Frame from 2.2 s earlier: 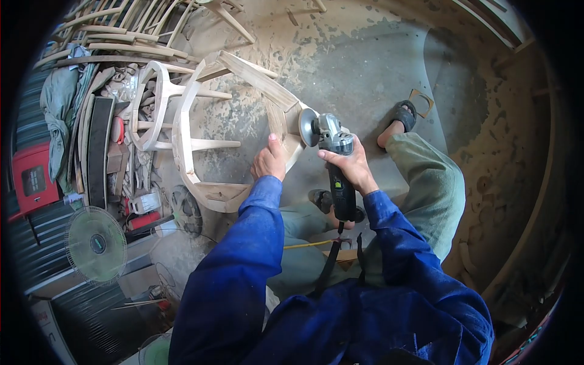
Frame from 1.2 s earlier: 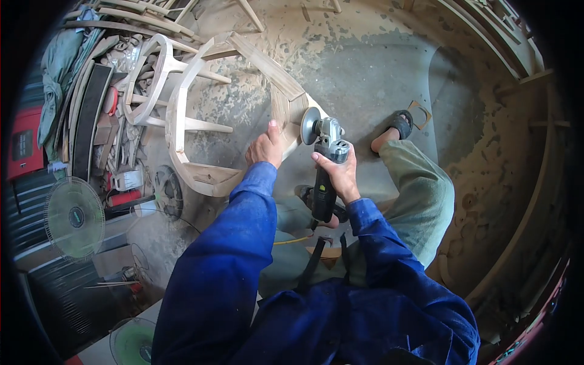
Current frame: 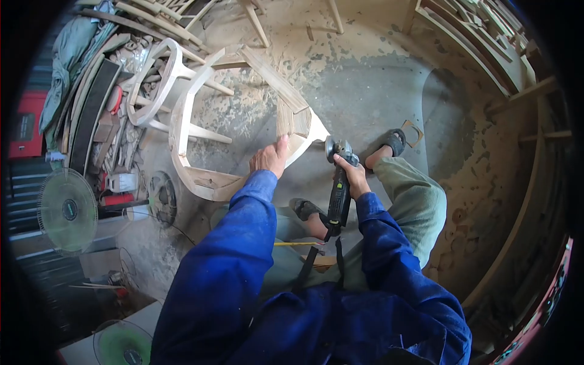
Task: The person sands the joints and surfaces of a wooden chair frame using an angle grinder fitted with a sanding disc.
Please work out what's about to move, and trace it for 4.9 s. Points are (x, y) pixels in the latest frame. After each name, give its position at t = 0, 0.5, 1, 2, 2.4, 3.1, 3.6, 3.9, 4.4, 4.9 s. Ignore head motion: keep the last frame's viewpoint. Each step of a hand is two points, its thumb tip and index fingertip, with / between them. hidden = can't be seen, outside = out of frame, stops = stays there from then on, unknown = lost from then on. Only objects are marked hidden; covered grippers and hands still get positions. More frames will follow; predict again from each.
wooden chair frame: (273, 80) (278, 105) stops
angle grinder with sanding disc: (340, 179) (337, 189) (334, 197) (334, 191) (342, 188) (346, 189) (348, 191) (348, 190) (343, 185) (347, 191)
left hand: (285, 136)/(278, 148) (277, 173)/(269, 180) (272, 150)/(268, 161) stops
right hand: (336, 156)/(338, 162) (331, 168)/(333, 170) (324, 180)/(332, 176) (323, 176)/(333, 173) (327, 171)/(334, 168) (329, 169)/(334, 167) (333, 169)/(335, 166) (333, 169)/(334, 164) (329, 168)/(331, 162) (333, 172)/(334, 170)

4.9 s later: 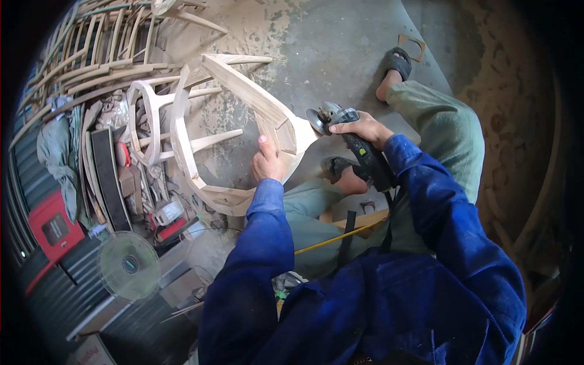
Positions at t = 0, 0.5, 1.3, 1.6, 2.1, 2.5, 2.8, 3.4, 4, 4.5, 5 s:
angle grinder with sanding disc: (358, 144) (352, 150) (345, 158) (352, 154) (344, 156) (341, 155) (351, 151) (338, 162) (353, 155) (340, 172) (333, 169)
right hand: (332, 131)/(336, 126) (327, 138)/(337, 129) (323, 144)/(331, 138) (330, 141)/(338, 137) (325, 138)/(331, 137) (318, 146)/(329, 133) (329, 141)/(338, 133) (318, 149)/(330, 141) (336, 132)/(343, 138) (326, 149)/(333, 152) (318, 148)/(326, 146)

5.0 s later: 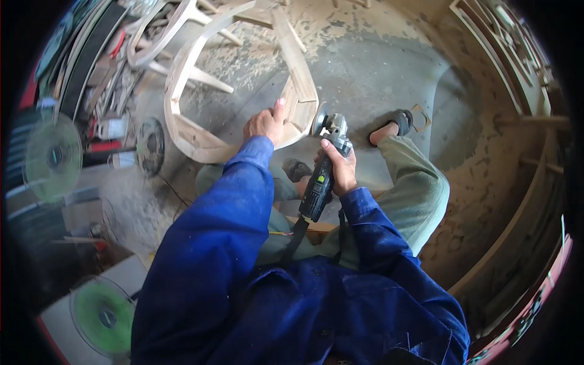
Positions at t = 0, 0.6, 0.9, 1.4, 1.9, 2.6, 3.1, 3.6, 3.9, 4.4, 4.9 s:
wooden chair frame: (296, 55) (288, 53) (290, 53) (294, 53) (295, 53) (297, 55) (295, 53) (312, 71) (330, 64) stops
angle grinder with sanding disc: (324, 166) (336, 164) (336, 171) (334, 169) (338, 160) (347, 163) (347, 160) (386, 149) (378, 157) (339, 168) (342, 169)
left hand: (281, 99)/(274, 115) (279, 99)/(275, 118) (279, 99)/(274, 117) (279, 98)/(273, 114) (279, 100)/(272, 116) (281, 99)/(271, 113) (285, 100)/(274, 113) (301, 107)/(290, 117) (311, 97)/(298, 105) (309, 85)/(296, 97) (309, 85)/(297, 97)
right hand: (326, 141)/(327, 144) (339, 133)/(333, 143) (334, 141)/(333, 148) (328, 146)/(331, 146) (329, 138)/(335, 137) (340, 137)/(340, 136) (342, 133)/(344, 137) (404, 119)/(397, 124) (393, 129)/(384, 132) (339, 145)/(340, 145) (337, 148)/(341, 149)

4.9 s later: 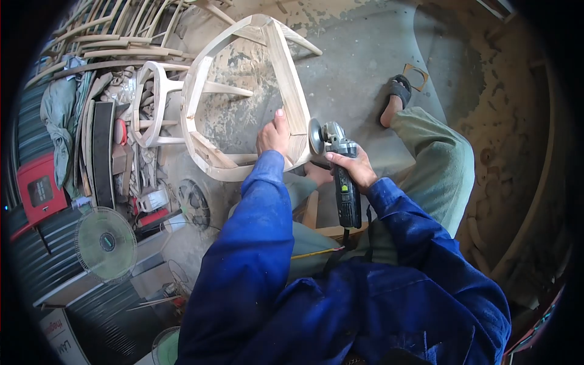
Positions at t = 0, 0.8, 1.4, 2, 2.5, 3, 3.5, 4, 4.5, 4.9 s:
wooden chair frame: (287, 77) (287, 77) (288, 76) (286, 75) (288, 75) (286, 75) (302, 106) stops
angle grinder with sanding disc: (342, 172) (343, 163) (344, 153) (336, 135) (344, 167) (342, 175) (345, 162) (342, 181) (339, 158) (338, 148)
left hand: (279, 110)/(280, 122) (279, 110)/(281, 124) (279, 111)/(281, 124) (279, 110)/(280, 121) (279, 109)/(281, 122) (278, 109)/(281, 123) (285, 149)/(286, 156) (284, 149)/(285, 155) (283, 144)/(285, 154) (284, 144)/(283, 154)
right hand: (327, 155)/(336, 152) (327, 147)/(333, 143) (325, 135)/(332, 132) (320, 115)/(326, 115) (327, 151)/(333, 146) (327, 157)/(332, 155) (335, 139)/(340, 140) (327, 161)/(335, 157) (325, 138)/(333, 136) (324, 128)/(332, 127)

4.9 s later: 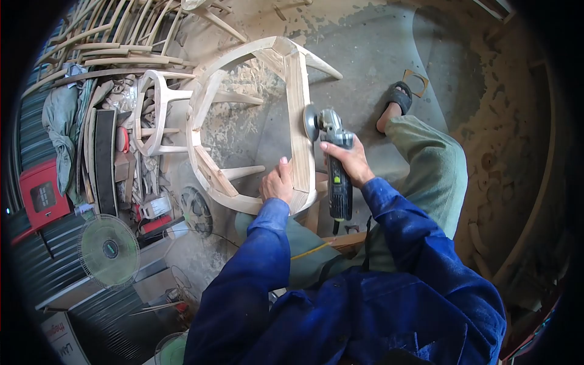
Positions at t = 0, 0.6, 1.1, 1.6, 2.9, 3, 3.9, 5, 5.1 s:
wooden chair frame: (299, 119) (299, 118) (300, 119) (298, 120) (301, 120) (300, 124) (301, 118) (339, 142) (339, 144)
angle grinder with sanding disc: (337, 162) (338, 152) (340, 125) (338, 132) (340, 202) (345, 201) (386, 167) (394, 154) (392, 153)
left hand: (283, 158)/(283, 166) (283, 159)/(284, 167) (283, 159)/(285, 167) (283, 159)/(284, 166) (280, 155)/(283, 164) (278, 159)/(279, 162) (321, 161)/(280, 149) (317, 181)/(306, 171) (325, 160)/(315, 159)
right hand: (322, 143)/(331, 141) (323, 129)/(330, 129) (328, 100)/(334, 103) (322, 111)/(331, 110) (328, 178)/(333, 179) (335, 176)/(339, 178) (394, 133)/(387, 137) (401, 125)/(399, 125) (399, 123)/(396, 122)

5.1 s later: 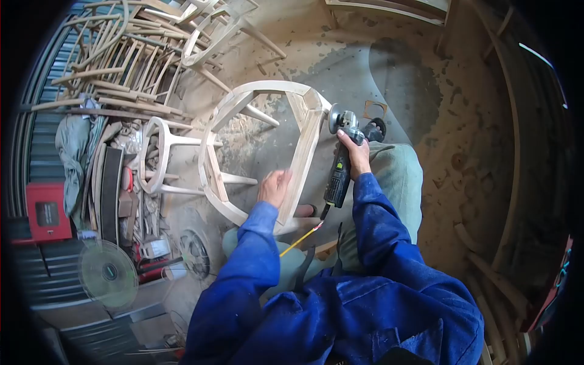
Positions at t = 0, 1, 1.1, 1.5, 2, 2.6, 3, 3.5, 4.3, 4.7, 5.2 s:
wooden chair frame: (302, 160) (305, 149) stops
angle grinder with sanding disc: (342, 157) (346, 146) (348, 149) (340, 154) (336, 159) (343, 152) (345, 149) (345, 148) (350, 149) (351, 142) (354, 145)
left hand: (291, 171)/(286, 175) (303, 145)/(297, 159) stops
right hand: (340, 131)/(342, 134) (334, 127)/(341, 130) (335, 129)/(344, 131) (331, 135)/(342, 135) (326, 143)/(340, 143) (334, 133)/(344, 136) (337, 129)/(343, 132) (333, 130)/(342, 131) (342, 126)/(346, 132) (336, 123)/(343, 125) (341, 125)/(347, 129)

